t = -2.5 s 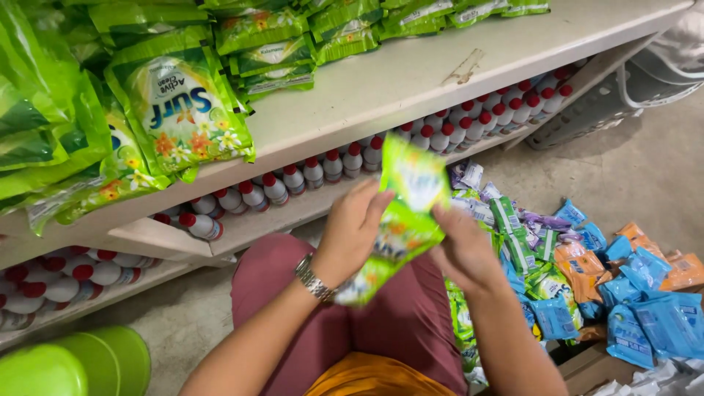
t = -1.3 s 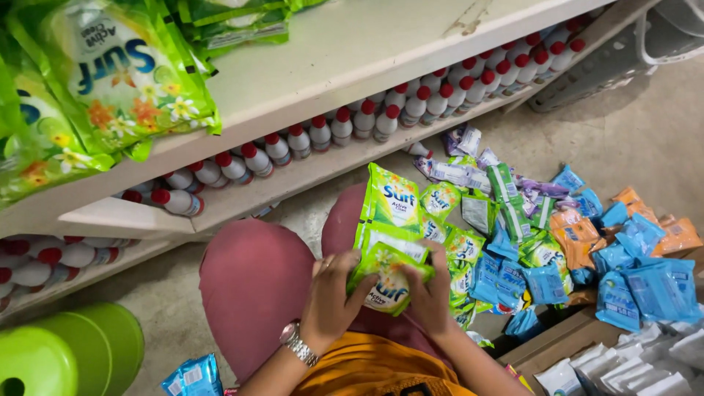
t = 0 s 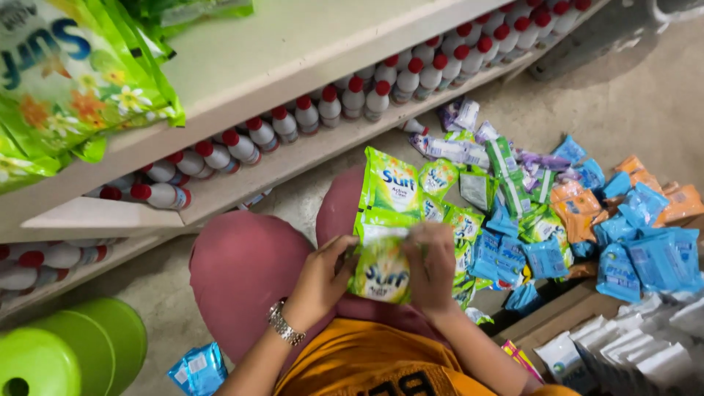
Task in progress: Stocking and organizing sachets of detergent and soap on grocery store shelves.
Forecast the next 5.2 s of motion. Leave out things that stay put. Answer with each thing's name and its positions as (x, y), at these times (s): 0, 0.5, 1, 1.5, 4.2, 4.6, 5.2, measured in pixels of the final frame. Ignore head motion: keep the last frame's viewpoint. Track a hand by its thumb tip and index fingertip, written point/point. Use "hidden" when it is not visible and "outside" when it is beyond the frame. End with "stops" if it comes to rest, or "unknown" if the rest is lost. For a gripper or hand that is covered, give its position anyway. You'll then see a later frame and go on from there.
green Surf detergent sachet strip: (387, 231) (385, 239) (383, 234) (390, 255) hidden hidden hidden
green Surf detergent sachet strip: hidden hidden hidden hidden hidden (494, 233) (470, 234)
left hand: (351, 262)/(356, 244) (366, 262)/(353, 247) (363, 274)/(356, 246) (370, 280)/(343, 255) unknown
right hand: (409, 249)/(411, 248) (401, 247)/(414, 230) (394, 291)/(410, 212) (399, 252)/(398, 200) (150, 72)/(151, 14) (436, 187)/(429, 177) (466, 243)/(487, 228)

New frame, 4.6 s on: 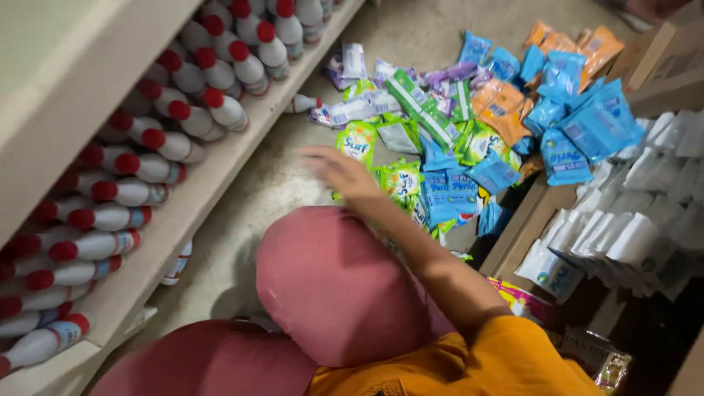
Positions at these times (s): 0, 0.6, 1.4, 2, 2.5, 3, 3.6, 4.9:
green Surf detergent sachet strip: (398, 187) (395, 183) (420, 177) (466, 149) (400, 153) (388, 123) (381, 117) (252, 192)
left hand: (141, 298)/(126, 266) (357, 178)/(360, 160) (390, 213)/(392, 174) (409, 182)/(410, 172) (393, 129)/(386, 138) (380, 131)/(361, 132) (370, 115)/(358, 112) (225, 170)/(214, 157)
right hand: (317, 173)/(306, 164) (401, 188)/(413, 164) (434, 173)/(434, 168) (514, 94)/(497, 108) (429, 177)/(419, 158) (412, 121)/(429, 99) (403, 124)/(411, 100) (294, 178)/(293, 133)

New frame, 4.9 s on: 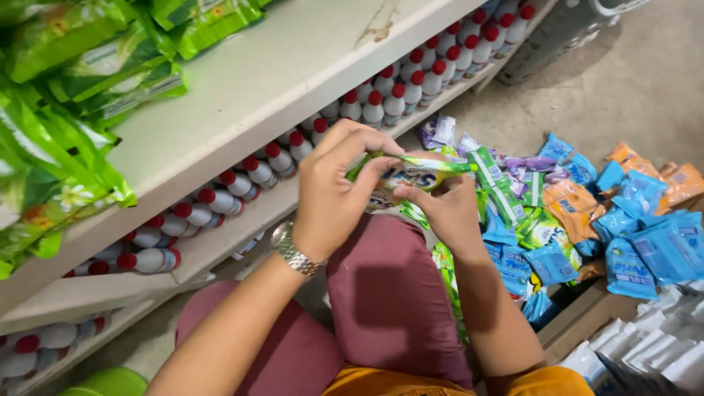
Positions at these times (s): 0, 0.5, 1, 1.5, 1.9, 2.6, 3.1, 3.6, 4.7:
green Surf detergent sachet strip: (411, 176) (396, 270) (350, 258) (347, 276) (354, 270) (370, 248) (362, 251) (379, 249) (359, 196)
left hand: (387, 160)/(388, 149) (365, 306)/(367, 270) (357, 336)/(360, 315) (360, 354)/(358, 326) (355, 355)/(347, 316) (358, 286)/(339, 273) (354, 268)/(326, 256) (374, 288)/(353, 279) (359, 211)/(302, 176)
right hand: (396, 192)/(407, 160) (429, 292)/(418, 274) (389, 345)/(359, 331) (346, 208)/(352, 176) (367, 232)/(368, 193) (399, 263)/(404, 240) (386, 258)/(400, 214) (397, 285)/(410, 214) (395, 184)/(377, 159)

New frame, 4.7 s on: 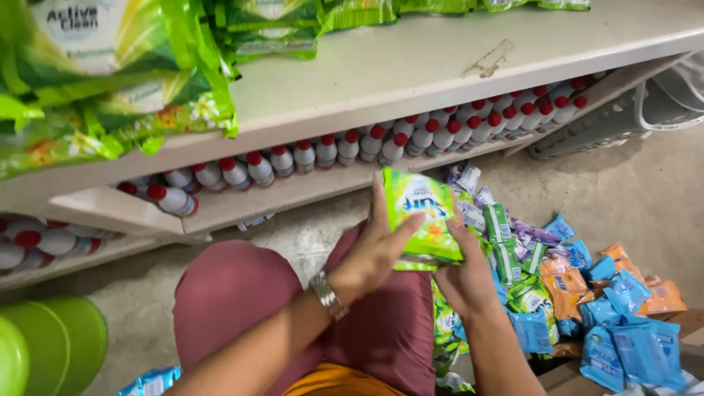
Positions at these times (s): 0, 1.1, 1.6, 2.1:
green Surf detergent sachet strip: (421, 218) outside outside hidden
left hand: (423, 230)/(377, 180) (220, 75)/outside outside outside
right hand: (461, 220)/(445, 193) outside unknown

